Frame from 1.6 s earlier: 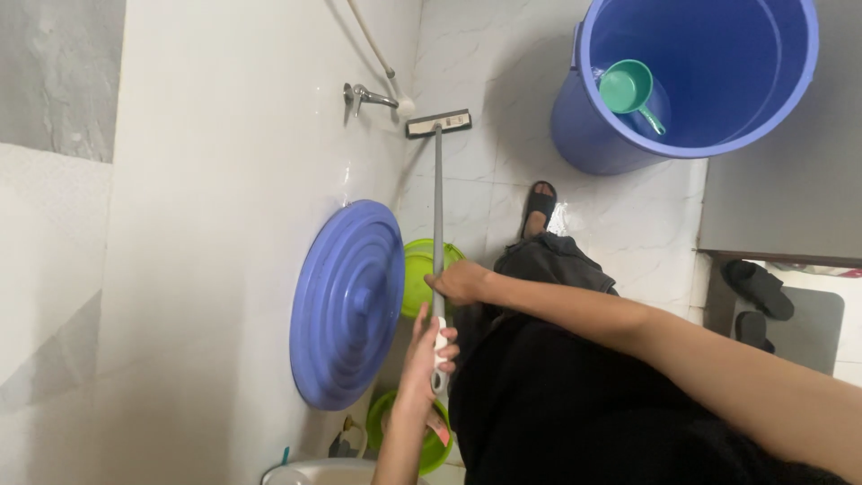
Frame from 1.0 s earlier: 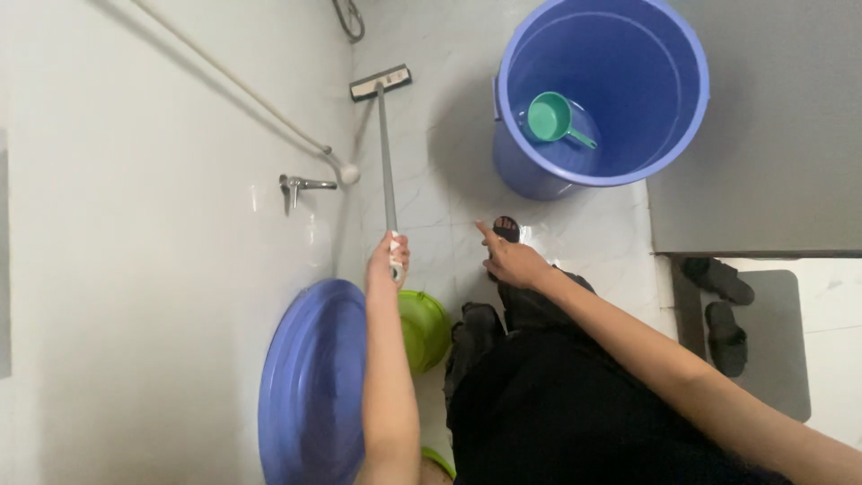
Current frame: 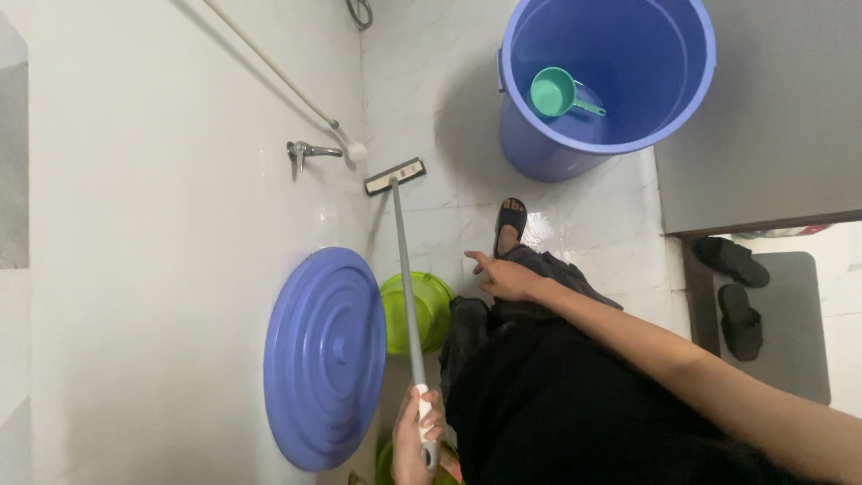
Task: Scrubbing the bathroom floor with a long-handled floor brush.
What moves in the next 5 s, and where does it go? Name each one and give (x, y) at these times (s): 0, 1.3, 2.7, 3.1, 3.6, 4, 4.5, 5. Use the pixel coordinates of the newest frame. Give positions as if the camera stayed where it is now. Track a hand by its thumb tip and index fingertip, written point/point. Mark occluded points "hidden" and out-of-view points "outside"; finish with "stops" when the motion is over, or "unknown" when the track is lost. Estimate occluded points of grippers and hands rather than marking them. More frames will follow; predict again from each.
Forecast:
long-handled floor brush: (407, 286) (397, 102) (387, 67) (389, 103) (396, 231) (388, 234) (347, 102) (350, 96)
left hand: (414, 387)/(424, 383) (398, 163)/(405, 167) (381, 117)/(388, 120) (377, 169)/(390, 170) (400, 328)/(409, 333) (395, 326)/(407, 316) (333, 159)/(346, 161) (336, 161)/(349, 164)
right hand: (484, 286)/(468, 251) (527, 234)/(521, 203) (541, 233)/(539, 207) (523, 230)/(519, 205) (455, 277)/(441, 251) (414, 302)/(392, 281) (457, 247)/(451, 222) (438, 264)/(428, 241)

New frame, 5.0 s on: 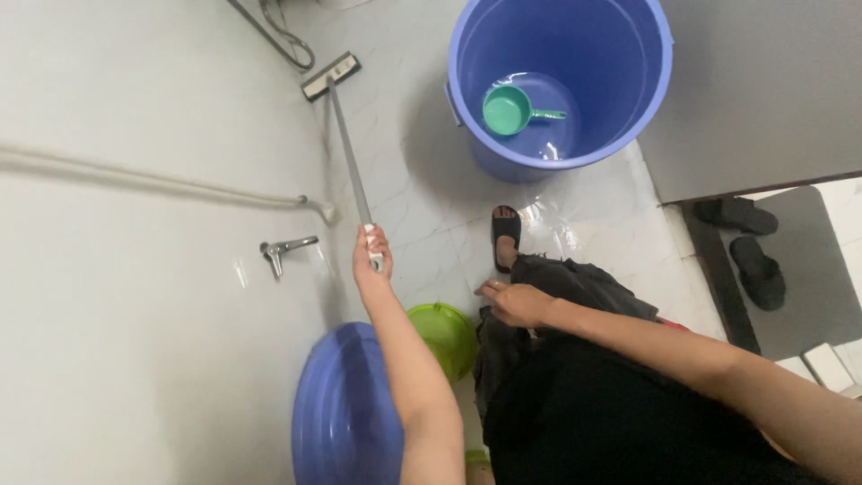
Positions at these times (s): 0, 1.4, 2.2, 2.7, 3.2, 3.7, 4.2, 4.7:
long-handled floor brush: (350, 159) (357, 219) (368, 330) (393, 393) (332, 240) (330, 210) (397, 366) (378, 291)
left hand: (357, 227)/(371, 227) (373, 265)/(383, 265) (392, 418)/(401, 411) outside/(433, 480) (341, 283)/(344, 293) (346, 261)/(351, 267) (422, 482)/outside (405, 379)/(413, 377)
right hand: (495, 311)/(477, 289) (488, 334)/(466, 291) (440, 402)/(404, 372) (443, 457)/(395, 433) (457, 353)/(434, 315) (459, 346)/(442, 310) (455, 345)/(438, 314) (469, 319)/(451, 291)

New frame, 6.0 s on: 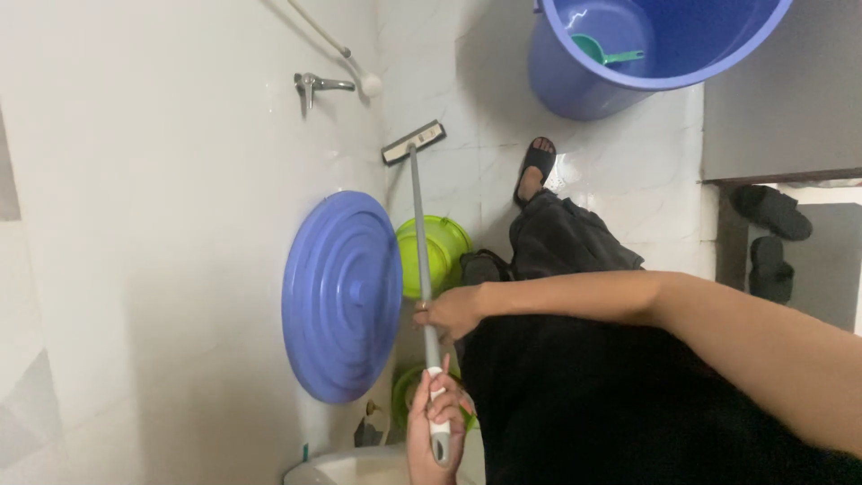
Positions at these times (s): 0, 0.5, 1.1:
long-handled floor brush: (424, 269) (437, 136) (457, 76)
left hand: (426, 376)/(443, 360) (431, 215)/(448, 209) (445, 151)/(455, 154)
right hand: (447, 336)/(418, 316) (474, 238)/(454, 185) (519, 213)/(515, 167)

